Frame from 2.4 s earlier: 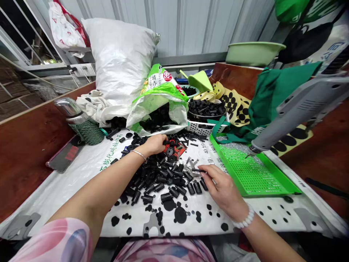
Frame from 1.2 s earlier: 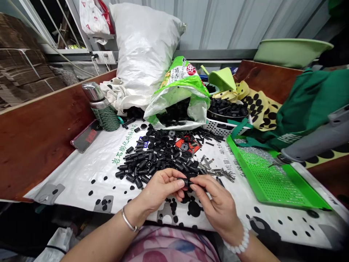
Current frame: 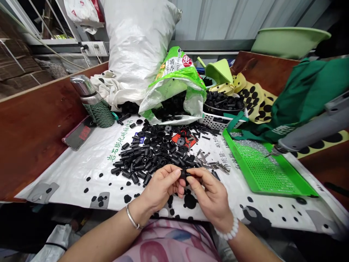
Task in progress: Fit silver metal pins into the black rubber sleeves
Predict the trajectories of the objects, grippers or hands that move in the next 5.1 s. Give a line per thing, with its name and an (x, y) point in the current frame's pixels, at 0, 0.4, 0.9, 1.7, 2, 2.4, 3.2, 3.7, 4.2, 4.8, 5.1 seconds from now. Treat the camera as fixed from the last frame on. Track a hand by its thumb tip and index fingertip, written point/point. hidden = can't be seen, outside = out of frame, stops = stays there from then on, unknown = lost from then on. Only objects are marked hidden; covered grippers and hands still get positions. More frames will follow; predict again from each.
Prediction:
black rubber sleeve: (183, 175) (186, 182) (190, 171) hidden hidden hidden hidden hidden hidden hidden hidden
black rubber sleeve: hidden hidden hidden hidden (170, 131) (170, 133) (175, 167) (180, 176) (178, 172) hidden hidden
silver metal pin: hidden hidden hidden hidden hidden (203, 153) (182, 167) hidden hidden hidden hidden
left hand: (182, 170)/(182, 174) (186, 176)/(183, 181) (167, 161)/(167, 160) (158, 146)/(157, 143) (173, 132)/(171, 131) (171, 135)/(171, 131) (177, 172)/(180, 164) (179, 179)/(183, 171) (180, 177)/(184, 170) (155, 151)/(156, 144) (177, 134)/(177, 132)
right hand: (191, 179)/(188, 175) (193, 185)/(189, 187) (197, 179)/(196, 166) (199, 135)/(200, 131) (201, 139)/(198, 137) (209, 151)/(204, 150) (186, 170)/(179, 167) (187, 176)/(184, 180) (184, 173)/(180, 175) (194, 131)/(196, 127) (199, 133)/(198, 133)

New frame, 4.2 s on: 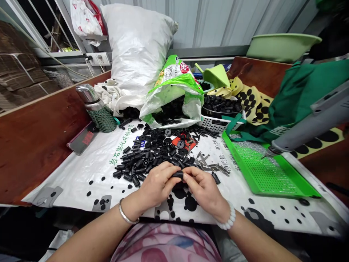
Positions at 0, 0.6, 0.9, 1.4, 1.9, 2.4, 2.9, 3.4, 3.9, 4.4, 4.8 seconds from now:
black rubber sleeve: hidden hidden (174, 136) (180, 137) (176, 154) (181, 168) (186, 172) (189, 175) (185, 178) (178, 184) (179, 179)
silver metal pin: hidden hidden hidden (204, 147) (189, 160) (190, 166) (192, 171) hidden hidden hidden hidden
left hand: (180, 179)/(184, 172) (155, 154)/(156, 148) (176, 137)/(176, 135) (182, 139)/(183, 135) (176, 157)/(179, 149) (179, 163)/(181, 165) (185, 168)/(186, 171) (189, 172)/(186, 171) (185, 168)/(178, 178) (181, 167)/(168, 183) (175, 172)/(169, 184)
right hand: (183, 175)/(179, 178) (193, 134)/(195, 131) (198, 136)/(198, 136) (208, 149)/(203, 147) (192, 164)/(187, 160) (197, 167)/(193, 160) (197, 178)/(192, 172) (198, 179)/(192, 176) (195, 185)/(188, 181) (191, 192)/(179, 189) (186, 182)/(184, 184)

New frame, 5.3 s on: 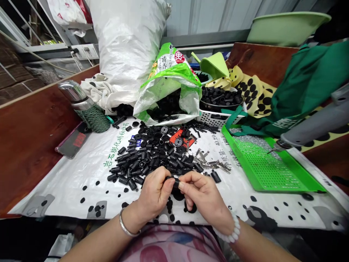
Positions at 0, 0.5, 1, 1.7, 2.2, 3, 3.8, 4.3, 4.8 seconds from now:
black rubber sleeve: hidden hidden (173, 134) (180, 145) (190, 168) (192, 183) (186, 177) (178, 162) hidden
silver metal pin: hidden hidden hidden (197, 151) (195, 167) hidden hidden hidden hidden
left hand: (171, 179)/(171, 186) (159, 153)/(157, 159) (177, 134)/(172, 136) (178, 142)/(179, 142) (189, 165)/(187, 166) (191, 176)/(184, 178) (187, 170)/(180, 173) (173, 158)/(171, 156) (156, 156)/(157, 151)
right hand: (177, 180)/(179, 184) (193, 133)/(193, 135) (195, 132)/(197, 129) (203, 152)/(200, 150) (198, 172)/(195, 166) (201, 190)/(194, 186) (193, 180)/(188, 184) (188, 166)/(186, 162) (193, 133)/(194, 131)

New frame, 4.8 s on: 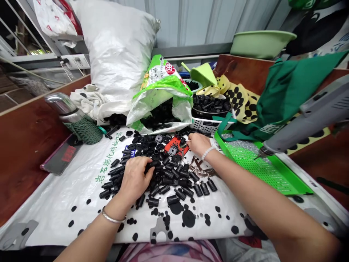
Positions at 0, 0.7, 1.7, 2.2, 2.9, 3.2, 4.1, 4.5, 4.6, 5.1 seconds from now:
black rubber sleeve: hidden hidden (189, 187) (187, 197) (184, 196) (181, 207) (182, 202) hidden hidden hidden
silver metal pin: hidden (208, 154) (195, 187) hidden hidden hidden hidden hidden hidden hidden
left hand: (151, 167)/(152, 162) (192, 140)/(190, 134) (191, 189)/(191, 182) (186, 190)/(190, 195) (182, 189)/(185, 199) (184, 192)/(179, 215) (180, 192)/(182, 208) (159, 171)/(161, 166) (156, 169)/(157, 163) (155, 159)/(154, 153)
right hand: (187, 141)/(189, 139) (211, 158)/(203, 151) (200, 190)/(195, 187) (198, 203)/(193, 204) (194, 201)/(191, 205) (196, 212)/(185, 211) (191, 201)/(188, 205) (182, 154)/(182, 153) (183, 147)/(183, 147) (181, 139)/(183, 135)

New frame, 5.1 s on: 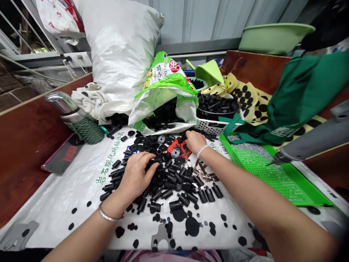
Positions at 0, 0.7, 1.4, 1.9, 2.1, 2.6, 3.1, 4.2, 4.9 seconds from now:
black rubber sleeve: hidden (174, 139) (183, 170) (187, 177) (189, 180) (190, 195) (190, 201) (186, 207) (184, 211)
silver metal pin: hidden (200, 161) (201, 163) (196, 172) (195, 176) hidden hidden hidden hidden
left hand: (157, 163)/(157, 156) (175, 140)/(173, 137) (189, 176)/(186, 165) (189, 183)/(189, 172) (190, 186)/(192, 175) (189, 198)/(196, 190) (190, 207)/(194, 196) (183, 208)/(190, 202) (180, 211)/(188, 204)
right hand: (185, 141)/(187, 136) (206, 160)/(202, 163) (202, 162)/(200, 153) (200, 170)/(199, 167) (199, 179)/(196, 176) (198, 195)/(197, 199) (197, 203)/(197, 208) (196, 213)/(195, 222) (189, 212)/(193, 225)

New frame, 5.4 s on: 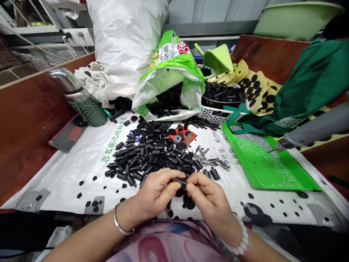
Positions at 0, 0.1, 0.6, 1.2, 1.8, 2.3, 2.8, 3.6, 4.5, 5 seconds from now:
black rubber sleeve: hidden hidden hidden hidden (142, 139) (166, 143) (196, 148) (191, 167) (190, 181) (184, 209)
left hand: (178, 185)/(186, 177) (178, 180)/(184, 177) (175, 171)/(180, 174) (135, 146)/(135, 140) (147, 140)/(147, 138) (194, 126)/(192, 122) (200, 142)/(199, 141) (186, 174)/(196, 164) (193, 187)/(195, 182) (187, 202)/(190, 222)
right hand: (187, 183)/(189, 193) (189, 184)/(187, 192) (182, 180)/(183, 187) (205, 125)/(203, 126) (205, 128)/(205, 128) (211, 157)/(206, 155) (215, 161)/(209, 156) (201, 177)/(191, 171) (201, 185)/(197, 191) (200, 215)/(190, 215)

